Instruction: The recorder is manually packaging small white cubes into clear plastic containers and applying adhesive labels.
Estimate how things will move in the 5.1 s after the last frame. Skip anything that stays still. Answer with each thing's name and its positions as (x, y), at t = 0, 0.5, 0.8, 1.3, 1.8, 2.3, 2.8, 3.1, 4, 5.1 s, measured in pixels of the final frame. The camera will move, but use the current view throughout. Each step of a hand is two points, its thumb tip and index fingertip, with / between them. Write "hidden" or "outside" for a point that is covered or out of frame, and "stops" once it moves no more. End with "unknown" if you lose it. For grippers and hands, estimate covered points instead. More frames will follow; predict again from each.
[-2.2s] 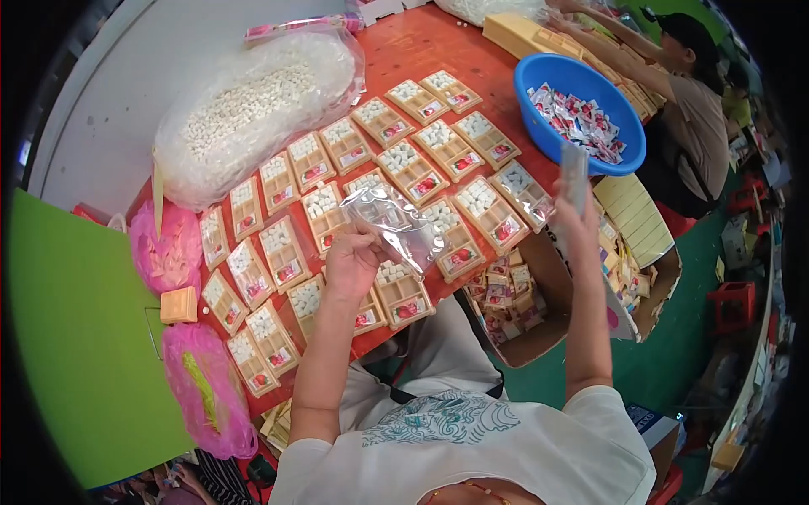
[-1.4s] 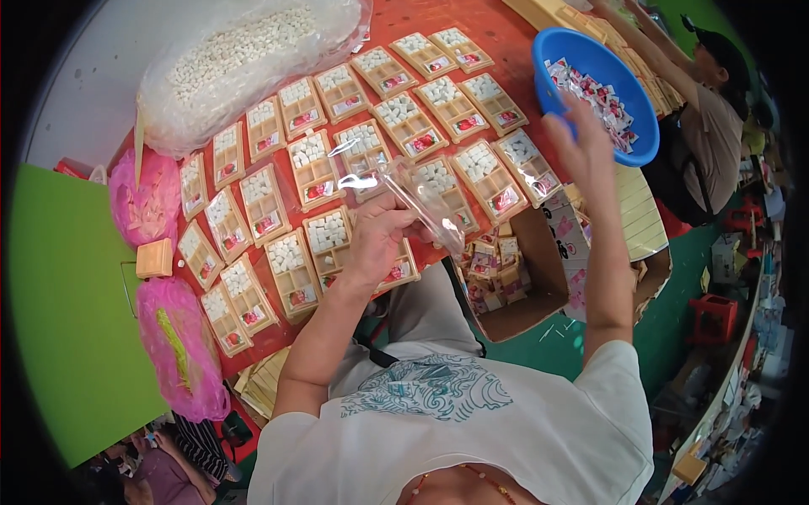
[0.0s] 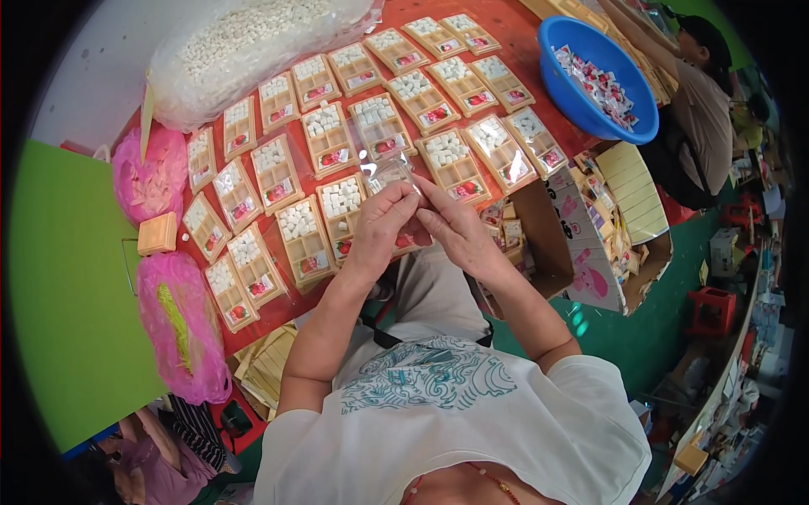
stack of clear plastic lids: (394, 183) (392, 182) (389, 181) (389, 185) (390, 187) (388, 188) (394, 212) (395, 213) (398, 232) (386, 230)
left hand: (412, 191)/(424, 203) (404, 192)/(418, 207) (399, 190)/(416, 204) (400, 193)/(413, 209) (398, 193)/(412, 213) (394, 196)/(408, 212) (391, 217)/(401, 233) (397, 218)/(408, 228) (391, 235)/(401, 236) (383, 238)/(397, 240)
right hand: (420, 213)/(414, 179) (418, 211)/(414, 179) (421, 213)/(412, 182) (424, 211)/(413, 188) (421, 214)/(412, 192) (414, 216)/(407, 191) (407, 238)/(387, 206) (404, 247)/(386, 217) (411, 233)/(389, 266) (402, 234)/(380, 262)

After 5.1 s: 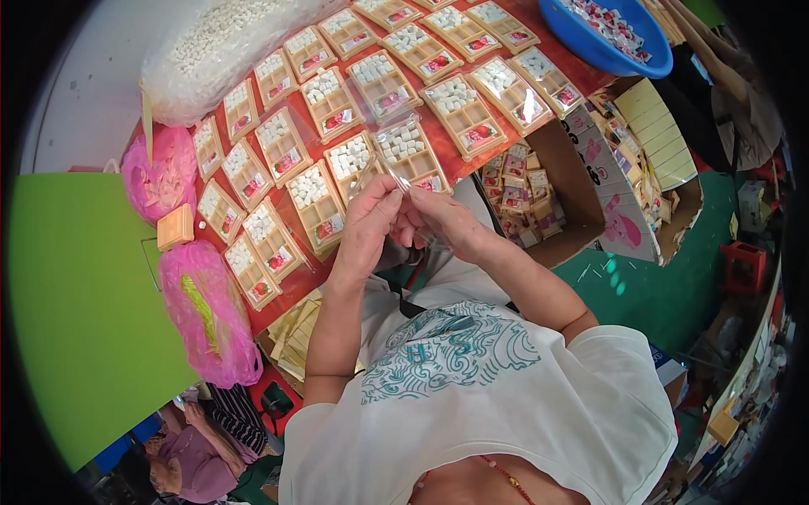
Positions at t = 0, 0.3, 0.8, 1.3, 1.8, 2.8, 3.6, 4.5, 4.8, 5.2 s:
stack of clear plastic lids: (397, 182) (397, 181) (392, 191) (401, 222) (403, 235) (419, 181) (351, 97) (359, 96) (387, 99) (385, 82)
clear plastic lid: hidden hidden hidden hidden hidden hidden outside (511, 27) (503, 25) (503, 25)
left hand: (394, 190)/(410, 191) (396, 190)/(410, 193) (387, 198)/(404, 203) (357, 197)/(371, 191) (373, 209)/(383, 205) (412, 182)/(416, 180) (316, 132)/(323, 130) (344, 122)/(351, 121) (373, 113)/(381, 114) (410, 73)/(413, 68)
right hand: (414, 184)/(395, 217) (414, 185)/(396, 217) (408, 196)/(382, 203) (424, 194)/(387, 220) (434, 208)/(413, 199) (430, 172)/(430, 170) outside (545, 39)/(537, 36) (545, 65)/(537, 53) (508, 66)/(491, 61)

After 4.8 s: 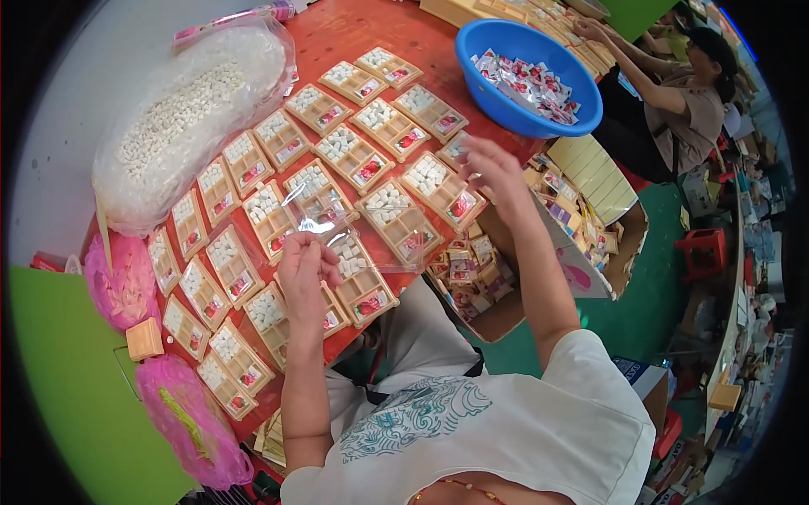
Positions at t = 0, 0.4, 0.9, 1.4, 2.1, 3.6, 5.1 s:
stack of clear plastic lids: (322, 225) (318, 205) (314, 223) (302, 212) (317, 221) (292, 243) (296, 260)
clear plastic lid: hidden (420, 175) (386, 126) (386, 137) stops
left hand: (311, 242)/(319, 241) (340, 194)/(343, 185) (348, 239)/(350, 222) (327, 245)/(325, 227) (330, 247)/(318, 227) (301, 251)/(312, 256) (297, 259)/(310, 264)
right hand: (471, 158)/(463, 141) (434, 173)/(417, 170) (415, 130)/(392, 113) (426, 139)/(400, 121) (328, 198)/(331, 190) (312, 255)/(313, 275) (311, 262)/(309, 292)

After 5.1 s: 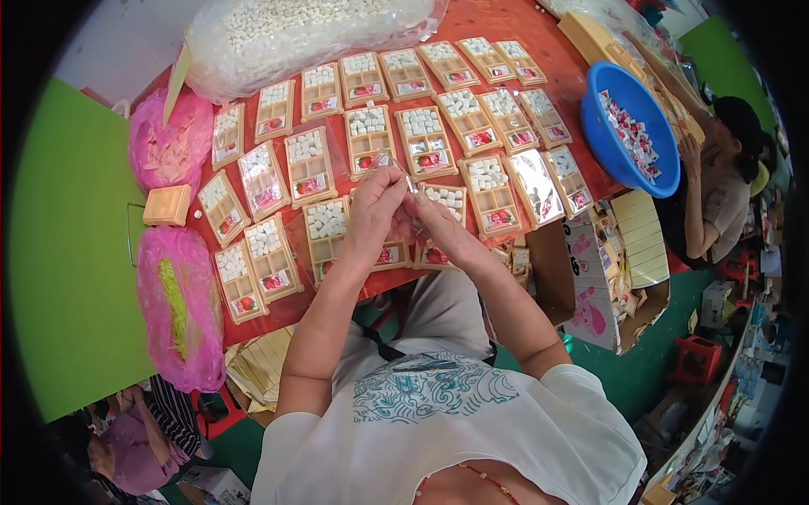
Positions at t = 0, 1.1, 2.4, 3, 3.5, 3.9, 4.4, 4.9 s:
stack of clear plastic lids: (398, 181) (388, 191) (386, 207) (380, 210) (380, 210) (378, 213) (387, 215) (379, 248)
left hand: (401, 180)/(409, 190) (387, 197)/(399, 209) (370, 204)/(385, 201) (362, 206)/(379, 204) (362, 205)/(379, 212) (362, 205)/(377, 212) (351, 209)/(362, 209) (356, 244)/(371, 176)
right hand: (419, 187)/(392, 217) (405, 212)/(381, 204) (406, 235)/(397, 198) (399, 237)/(387, 200) (399, 239)/(386, 201) (396, 239)/(387, 201) (398, 239)/(384, 211) (418, 227)/(373, 241)

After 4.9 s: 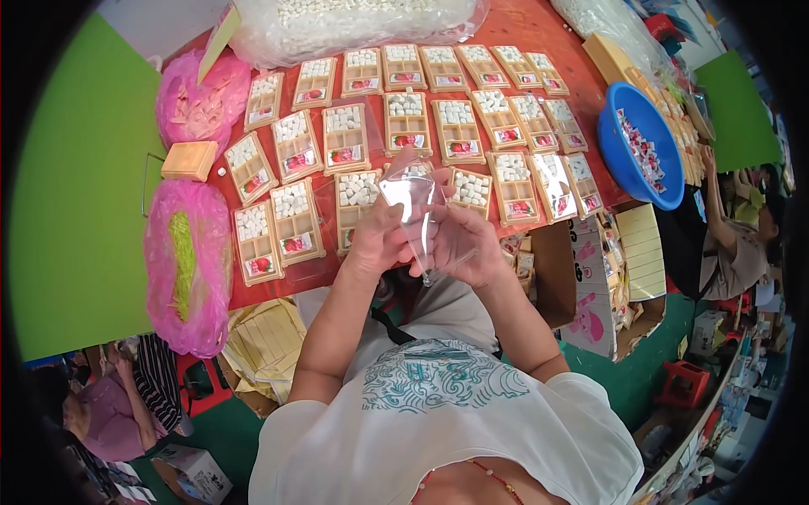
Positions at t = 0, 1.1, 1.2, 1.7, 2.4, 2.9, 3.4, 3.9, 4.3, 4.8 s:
stack of clear plastic lids: (415, 215) (434, 247) (435, 247) (434, 246) (436, 213) (455, 185) (461, 170) (420, 150) (422, 156) (428, 160)
clear plastic lid: hidden hidden hidden hidden (454, 194) (495, 144) (530, 104) (502, 113) stops
left hand: (400, 203)/(414, 148) (440, 216)/(429, 158) (441, 216)/(431, 160) (440, 220)/(434, 163) (441, 198)/(432, 154) (468, 159)/(445, 132) (476, 143)/(451, 117) (436, 157)/(429, 132) stops
right hand: (452, 200)/(408, 210) (427, 201)/(423, 195) (428, 202)/(424, 196) (428, 200)/(426, 196) (465, 163)/(454, 160) (520, 136)/(494, 133) (525, 117)/(525, 101) (502, 113)/(506, 98) (506, 120)/(515, 97) (513, 122)/(515, 103)

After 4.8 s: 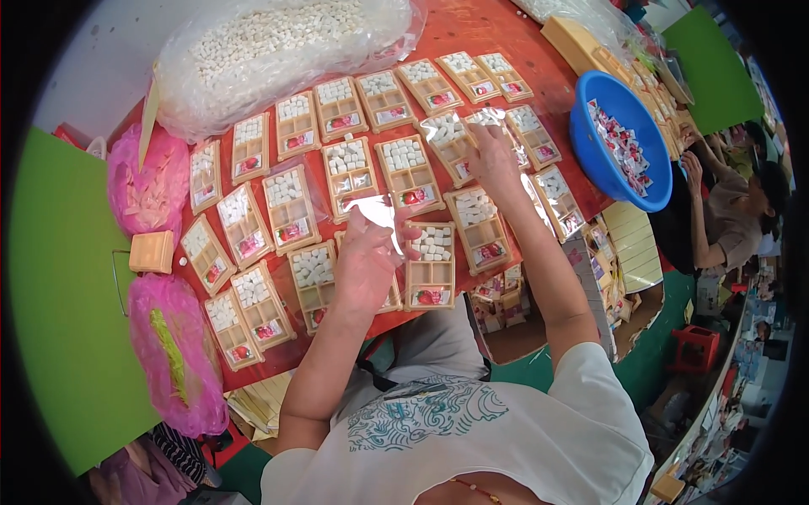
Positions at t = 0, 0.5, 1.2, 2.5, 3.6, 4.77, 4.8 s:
stack of clear plastic lids: (377, 227) (404, 251) (380, 237) (351, 263) (288, 196) (289, 205) (289, 205)
clear plastic lid: hidden hidden (435, 155) (377, 174) (399, 179) stops
left hand: (383, 227)/(377, 194) (402, 223)/(416, 206) (369, 208)/(386, 186) (349, 246)/(354, 217) (322, 210)/(327, 201) (318, 225)/(336, 223) (317, 225)/(335, 223)
right hand: (471, 147)/(472, 124) (437, 217)/(420, 164) (418, 123)/(412, 128) (342, 164)/(348, 159) (305, 200)/(309, 188) (325, 205)/(305, 210) (325, 206)/(304, 210)

